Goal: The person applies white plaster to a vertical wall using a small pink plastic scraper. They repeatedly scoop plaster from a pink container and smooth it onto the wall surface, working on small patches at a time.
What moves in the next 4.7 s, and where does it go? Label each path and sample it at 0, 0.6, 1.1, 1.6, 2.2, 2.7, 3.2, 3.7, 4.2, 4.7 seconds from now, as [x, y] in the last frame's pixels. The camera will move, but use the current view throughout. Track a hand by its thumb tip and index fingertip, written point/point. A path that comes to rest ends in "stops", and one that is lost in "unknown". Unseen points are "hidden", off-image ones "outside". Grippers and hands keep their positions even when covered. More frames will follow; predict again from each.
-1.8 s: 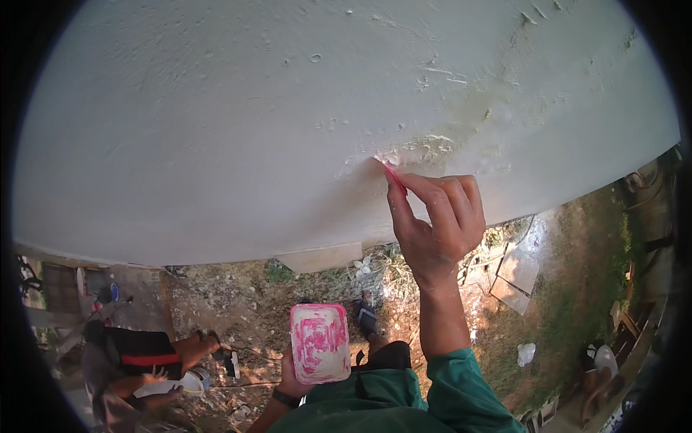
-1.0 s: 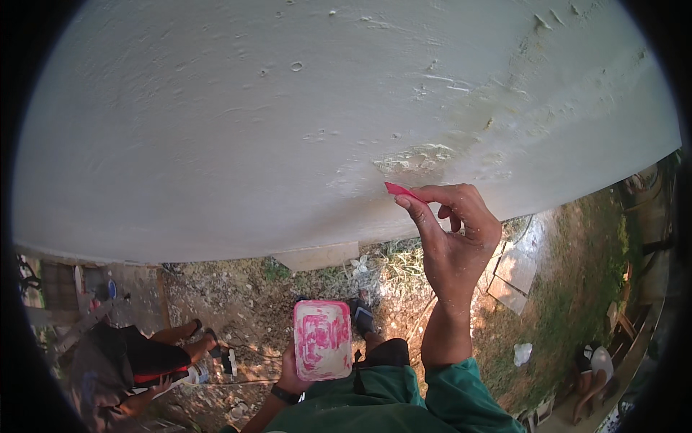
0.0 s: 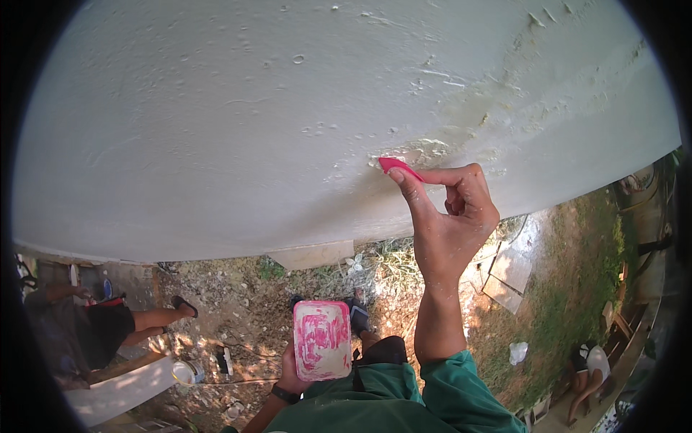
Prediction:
small pink plastic scraper: [398, 167] [398, 165] [324, 194] [372, 171] [289, 190] [396, 179] [368, 146] [326, 125] [291, 112] [316, 100]
pink rectangular plaster container: [322, 340] [326, 340] hidden hidden [314, 344] [309, 347] [309, 345] [311, 344] [306, 346] [298, 349]
right hand: [400, 173]/[421, 176] [397, 176]/[422, 184] [329, 204]/[354, 203] [372, 178]/[396, 188] [301, 195]/[322, 196] [389, 185]/[408, 199] [370, 160]/[391, 165] [328, 130]/[346, 141] [295, 118]/[315, 127] [322, 107]/[339, 119]

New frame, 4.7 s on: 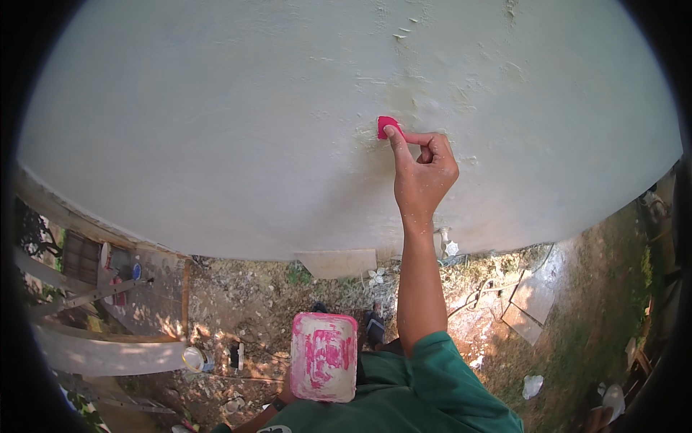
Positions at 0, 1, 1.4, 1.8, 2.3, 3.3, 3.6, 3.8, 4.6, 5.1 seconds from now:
small pink plastic scraper: [388, 127] [448, 186] [499, 378] [509, 384] [515, 407] outside outside outside hidden hidden
pink rectangular plaster container: [324, 356] [330, 383] [363, 420] outside outside outside outside outside outside outside
left hand: [284, 347]/[309, 339] [306, 398]/[321, 376] outside/[359, 414] outside/[414, 429] outside outside outside outside outside outside
right hand: [394, 134]/[406, 146] [456, 192]/[471, 200] [495, 382]/[504, 369] [506, 387]/[512, 381] [514, 407]/[516, 405] outside outside outside outside outside

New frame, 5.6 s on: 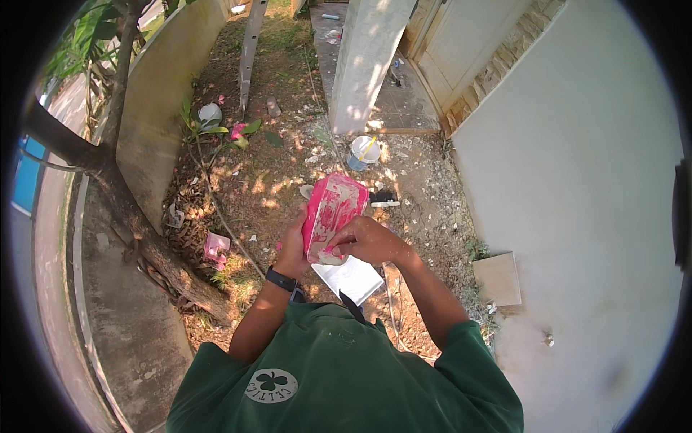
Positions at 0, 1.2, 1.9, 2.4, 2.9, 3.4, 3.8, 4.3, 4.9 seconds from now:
pink rectangular plaster container: [335, 218] [298, 128] [244, 70] [262, 46] [259, 51] [258, 45] [260, 51] [259, 46] [260, 52]
left hand: [302, 204]/[326, 202] [275, 121]/[296, 121] [220, 71]/[237, 70] [241, 46]/[254, 46] [241, 52]/[253, 52] [242, 43]/[256, 45] [246, 49]/[258, 49] [244, 44]/[255, 46] [244, 50]/[256, 51]
right hand: [340, 251]/[330, 245] [310, 145]/[303, 137] [265, 65]/[260, 65] [282, 60]/[267, 51] [267, 63]/[261, 61] [256, 53]/[249, 48] [255, 54]/[246, 53] [250, 48]/[243, 44] [269, 55]/[264, 50]

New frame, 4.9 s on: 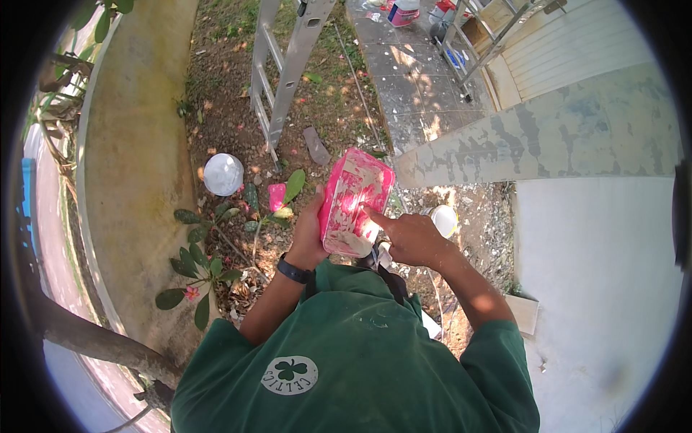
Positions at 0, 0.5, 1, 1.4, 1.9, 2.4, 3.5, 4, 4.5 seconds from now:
pink rectangular plaster container: [356, 202] [358, 203] [365, 209] [368, 214] [372, 224] [384, 213] [370, 201] [389, 216] [431, 261]
left hand: [315, 189]/[341, 187] [318, 190]/[345, 189] [329, 191]/[354, 192] [335, 197]/[355, 196] [338, 204]/[361, 212] [346, 184]/[380, 186] [346, 165]/[371, 172] [366, 169]/[391, 177] [438, 215]/[453, 229]
right hand: [395, 246]/[369, 206] [382, 263]/[353, 224] [399, 220]/[375, 192] [399, 215]/[381, 186] [395, 245]/[383, 209] [383, 225]/[386, 185] [377, 244]/[367, 196] [384, 235]/[402, 182] [431, 323]/[422, 295]

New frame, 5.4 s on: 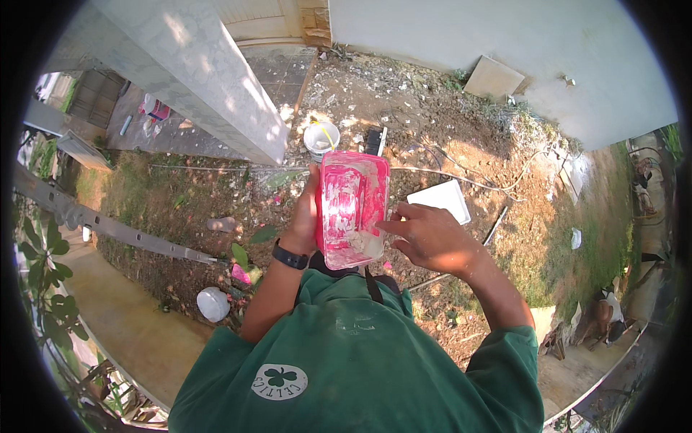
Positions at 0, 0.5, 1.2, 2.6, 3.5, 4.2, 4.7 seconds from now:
pink rectangular plaster container: [353, 209] [429, 155] [526, 197] [608, 227] [620, 232] [610, 257] [603, 258]
left hand: [309, 165]/[351, 165] [393, 121]/[419, 124] [521, 155]/[530, 173] [611, 203]/[610, 214] [621, 219]/[621, 215] [612, 242]/[611, 238] [603, 245]/[603, 240]
right hand: [397, 247]/[377, 225] [455, 221]/[453, 188] [521, 244]/[521, 215] [602, 258]/[606, 237] [621, 261]/[622, 241] [613, 271]/[610, 259] [608, 278]/[603, 268]

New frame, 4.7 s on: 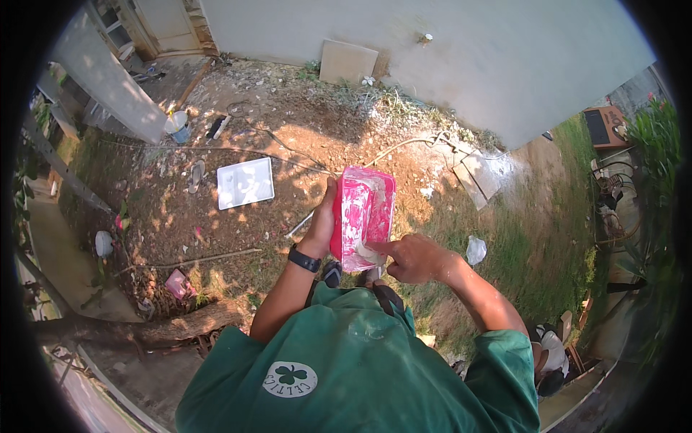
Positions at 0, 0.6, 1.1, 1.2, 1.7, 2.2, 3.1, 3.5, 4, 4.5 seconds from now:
pink rectangular plaster container: [363, 218] [341, 210] [336, 202] [334, 201] [332, 197] [329, 202] [340, 210] [334, 206] [319, 198] [270, 158]
left hand: [326, 178]/[360, 181] [307, 170]/[340, 175] [297, 167]/[330, 168] [293, 167]/[326, 165] [290, 165]/[322, 162] [287, 168]/[321, 164] [299, 171]/[333, 172] [288, 169]/[325, 168] [270, 169]/[307, 162] [227, 146]/[256, 139]
right hand: [393, 267]/[367, 239] [382, 271]/[345, 245] [377, 256]/[345, 225] [380, 255]/[353, 217] [368, 256]/[344, 211] [366, 255]/[341, 208] [367, 263]/[337, 240] [365, 264]/[344, 216] [349, 255]/[334, 206] [318, 210]/[295, 174]

